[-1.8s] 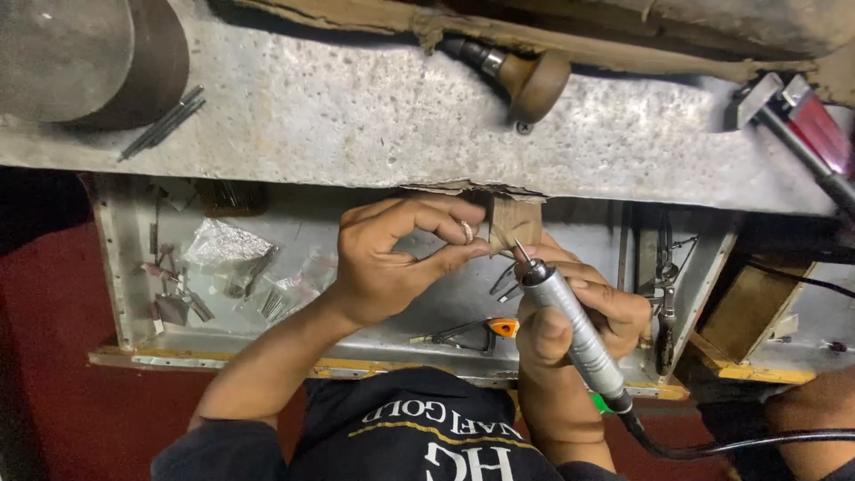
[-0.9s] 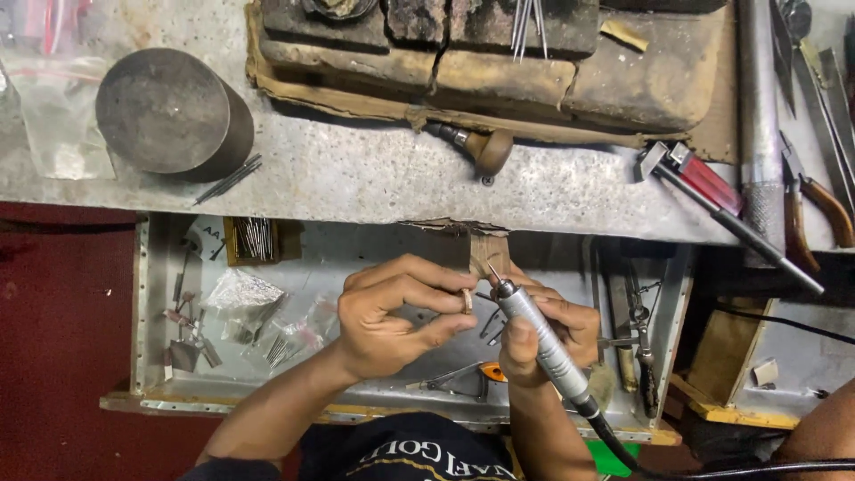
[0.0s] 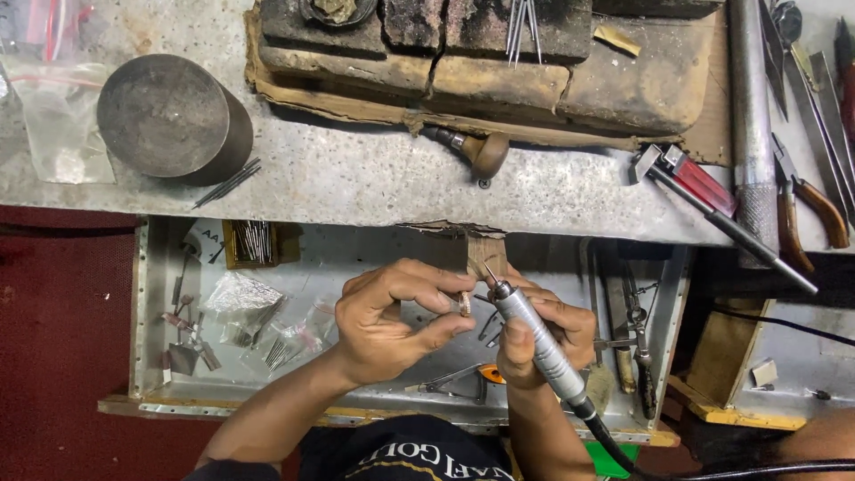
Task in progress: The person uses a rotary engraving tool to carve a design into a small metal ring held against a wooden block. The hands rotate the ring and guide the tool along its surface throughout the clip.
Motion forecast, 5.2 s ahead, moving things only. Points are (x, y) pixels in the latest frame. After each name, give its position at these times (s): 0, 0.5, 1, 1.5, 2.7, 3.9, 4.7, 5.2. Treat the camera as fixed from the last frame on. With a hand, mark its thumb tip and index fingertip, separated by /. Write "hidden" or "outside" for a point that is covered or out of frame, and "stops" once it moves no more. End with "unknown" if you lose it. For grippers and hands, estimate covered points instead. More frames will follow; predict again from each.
small metal ring: (465, 305) (461, 300) (444, 272) (433, 268) (459, 258) stops
silver rotary engraving tool: (538, 342) (537, 343) (536, 344) (562, 364) (523, 354) (522, 348) stops
left hand: (475, 322)/(445, 308) (471, 319)/(442, 302) (440, 278)/(442, 260) (444, 281)/(440, 248) (465, 266)/(457, 253) (464, 267)/(459, 252) (468, 270)/(459, 257) (463, 268)/(455, 245)
right hand: (517, 323)/(533, 312) (518, 328)/(534, 315) (514, 327)/(536, 303) (537, 357)/(553, 333) (486, 334)/(519, 314) (484, 334)/(509, 314) (497, 327)/(519, 312) (499, 328)/(523, 312)

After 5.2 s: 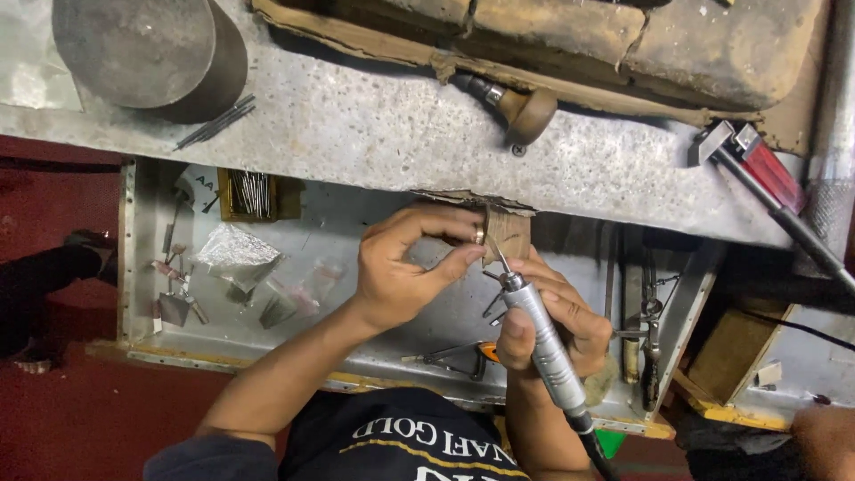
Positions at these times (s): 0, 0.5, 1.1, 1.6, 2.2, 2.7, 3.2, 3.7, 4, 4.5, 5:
small metal ring: (478, 235) (459, 248) (477, 243) (475, 242) (477, 239) (478, 233) (478, 235) (474, 238) (475, 239) stops
left hand: (482, 248)/(475, 222) (473, 262)/(460, 248) (479, 258)/(480, 236) (477, 257)/(477, 238) (485, 257)/(478, 236) (474, 235)/(478, 218) (479, 244)/(481, 219) (473, 235)/(481, 227) (470, 237)/(479, 230) (476, 238)/(483, 227) (480, 247)/(479, 236)
right hand: (514, 318)/(542, 303) (517, 316)/(536, 303) (518, 317)/(539, 301) (513, 317)/(534, 299) (513, 326)/(535, 299) (514, 316)/(530, 298) (519, 316)/(547, 302) (506, 323)/(526, 297) stops

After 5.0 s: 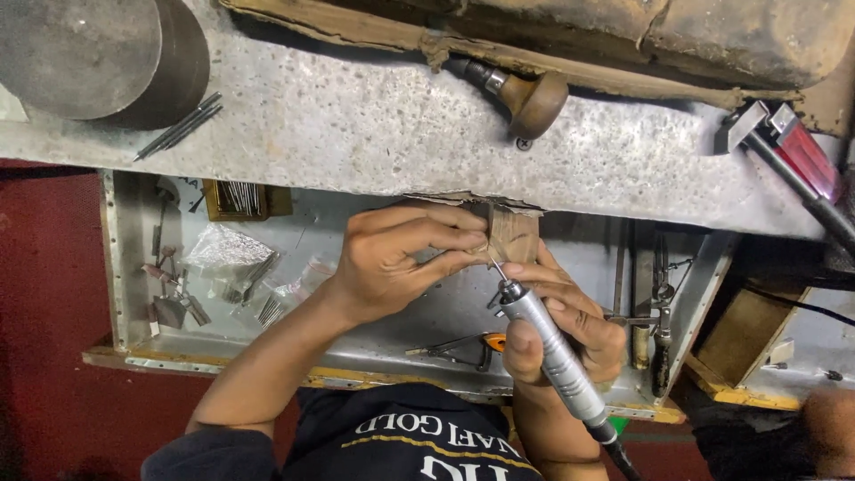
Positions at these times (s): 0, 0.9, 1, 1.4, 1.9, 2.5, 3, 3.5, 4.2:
small metal ring: (478, 250) (487, 235) (487, 235) (488, 234) (487, 233) (487, 234) (487, 234) (487, 233) (485, 244)

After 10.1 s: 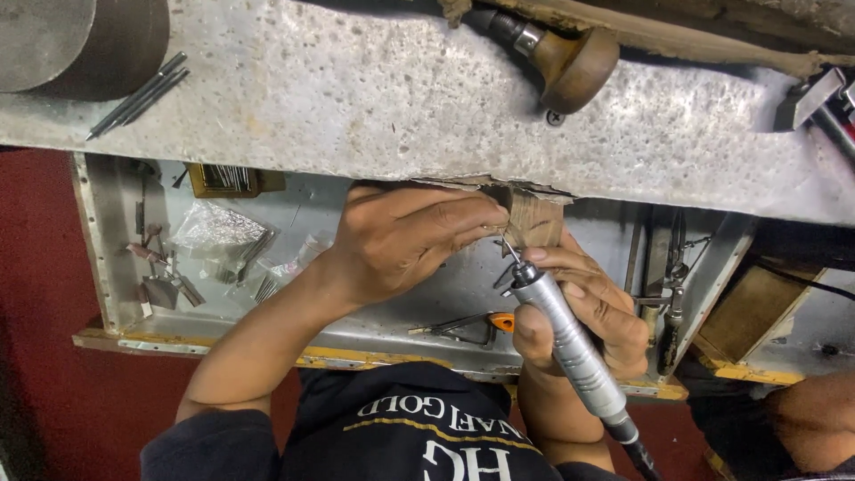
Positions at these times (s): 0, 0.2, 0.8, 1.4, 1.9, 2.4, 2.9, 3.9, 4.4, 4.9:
right hand: (519, 318)/(542, 281) (517, 318)/(542, 281) (519, 317)/(542, 281) (516, 316)/(540, 282) (513, 317)/(540, 279) (519, 316)/(542, 280) (522, 319)/(545, 279) (517, 322)/(542, 282) (514, 318)/(541, 279) (563, 302)/(546, 276)

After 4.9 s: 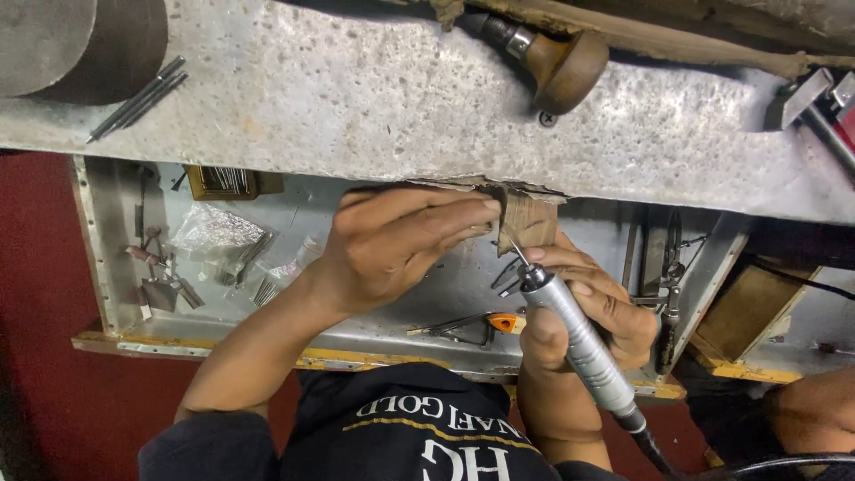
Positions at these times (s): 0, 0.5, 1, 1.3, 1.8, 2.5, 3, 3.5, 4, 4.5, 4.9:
small metal ring: (490, 224) (471, 228) (508, 219) stops
left hand: (475, 226)/(499, 209) (460, 238)/(481, 207) (503, 234)/(506, 215) (500, 236)/(505, 214) (497, 228)/(505, 213) stops
right hand: (561, 300)/(544, 274) (531, 326)/(559, 286) (533, 316)/(551, 280) (525, 317)/(546, 282) (529, 304)/(549, 282) (526, 308)/(547, 280) (520, 306)/(547, 280) (525, 306)/(546, 282) (522, 303)/(546, 280) (521, 307)/(545, 282) (520, 312)/(546, 281)

